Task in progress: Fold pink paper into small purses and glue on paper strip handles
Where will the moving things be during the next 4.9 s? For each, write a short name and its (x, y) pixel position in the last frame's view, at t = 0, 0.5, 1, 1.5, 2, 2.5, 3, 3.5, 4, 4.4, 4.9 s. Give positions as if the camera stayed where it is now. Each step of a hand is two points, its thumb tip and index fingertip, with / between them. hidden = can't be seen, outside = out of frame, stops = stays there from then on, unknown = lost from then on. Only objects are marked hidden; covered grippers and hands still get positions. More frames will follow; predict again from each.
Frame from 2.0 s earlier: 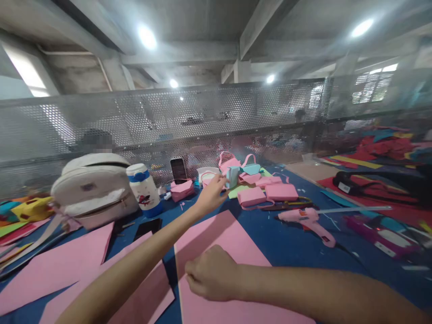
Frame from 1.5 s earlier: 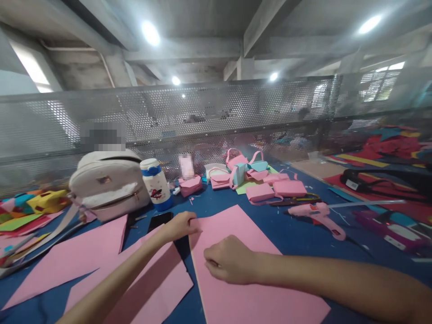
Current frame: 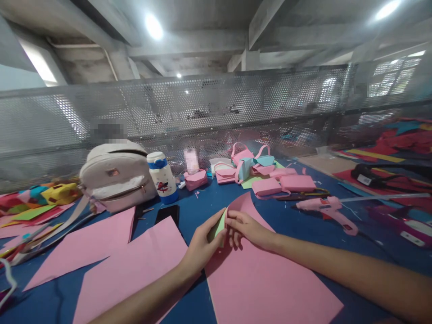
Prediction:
pink paper sheet: (257, 270) (257, 269) (248, 259) (258, 261) (236, 247) (229, 232) (221, 226) (221, 229) (227, 255) (231, 269) (240, 265)
left hand: (225, 228)/(226, 208) (230, 242)/(228, 207) (204, 213)/(211, 195) (223, 223)/(232, 209) (199, 200)/(197, 214) (210, 215)/(211, 209) (204, 218)/(203, 204) (201, 215)/(201, 207) (220, 228)/(220, 220) (209, 243)/(204, 237) (214, 267)/(231, 239)
right hand: (223, 219)/(220, 226) (222, 222)/(222, 227) (225, 212)/(232, 223) (227, 210)/(231, 218) (241, 197)/(244, 187) (243, 193)/(241, 193) (240, 198)/(234, 196) (237, 206)/(229, 188) (230, 191)/(222, 178) (263, 202)/(257, 209) unknown

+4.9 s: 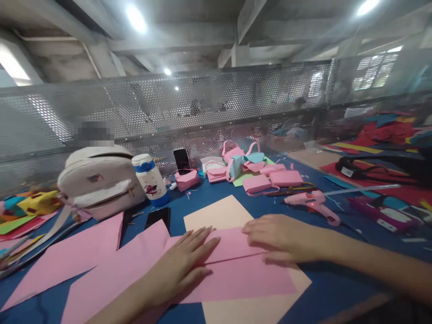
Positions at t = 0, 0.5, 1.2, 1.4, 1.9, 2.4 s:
pink paper sheet: (229, 265) (221, 287) (191, 205) (206, 215) (244, 240) (246, 254)
left hand: (204, 269)/(220, 240) (196, 268)/(210, 252) (204, 216)/(202, 209) (216, 223)/(215, 218) (183, 263)/(181, 268) (202, 272)/(191, 286)

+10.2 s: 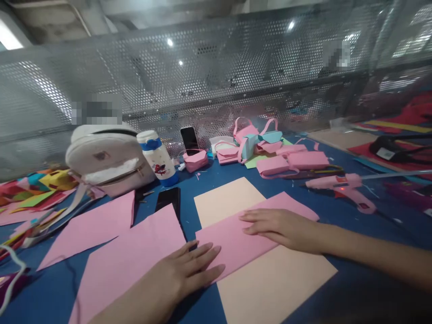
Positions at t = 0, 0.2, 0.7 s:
left hand: (188, 284)/(225, 269) (176, 302)/(222, 281) (189, 298)/(230, 278)

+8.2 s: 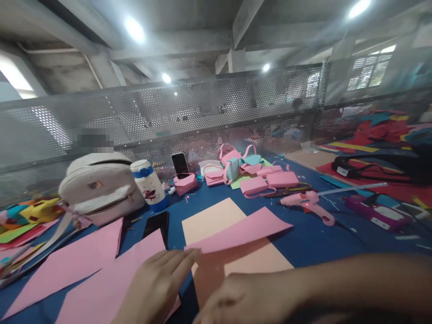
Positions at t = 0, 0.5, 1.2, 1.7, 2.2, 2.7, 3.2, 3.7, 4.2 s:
pink paper sheet: (240, 232) (221, 222) (224, 246) (230, 254) (234, 263) (236, 267) (237, 266) (242, 281) (240, 283)
left hand: (180, 268)/(200, 255) (226, 257)/(232, 235) (208, 228)/(200, 251) (214, 231)/(206, 251) (218, 237)/(208, 259) (220, 239)/(207, 261) (223, 242)/(211, 264) (215, 248)/(218, 258) (215, 237)/(210, 243)
right hand: (205, 295)/outside (225, 223)/(221, 212) (229, 237)/(218, 221) (229, 232)/(219, 215) (229, 226)/(233, 221) (232, 215)/(240, 216) (235, 208)/(241, 211) (233, 220)/(242, 220) (232, 222)/(237, 224)

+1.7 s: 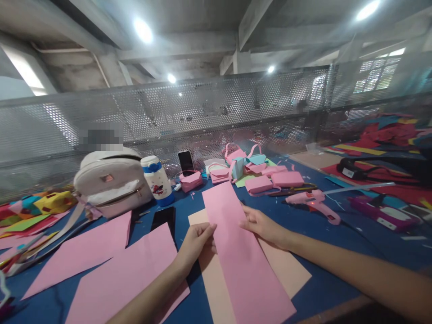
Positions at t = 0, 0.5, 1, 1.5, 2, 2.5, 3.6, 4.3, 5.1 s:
pink paper sheet: (238, 245) (241, 255) (243, 258) (244, 257) (249, 270) (247, 272) (235, 260) (234, 248) (247, 253)
left hand: (222, 223)/(213, 242) (226, 229)/(215, 250) (228, 231)/(215, 252) (231, 234)/(219, 255) (224, 239)/(225, 249) (223, 229)/(218, 235) (211, 217)/(205, 225) (197, 207)/(194, 216) (234, 219)/(235, 223)
right hand: (237, 224)/(226, 209) (237, 219)/(240, 215) (239, 209)/(246, 211) (243, 202)/(248, 207) (240, 213)/(248, 214) (240, 215)/(244, 219) (235, 224)/(249, 232) (236, 222)/(248, 227) (243, 224)/(241, 230)

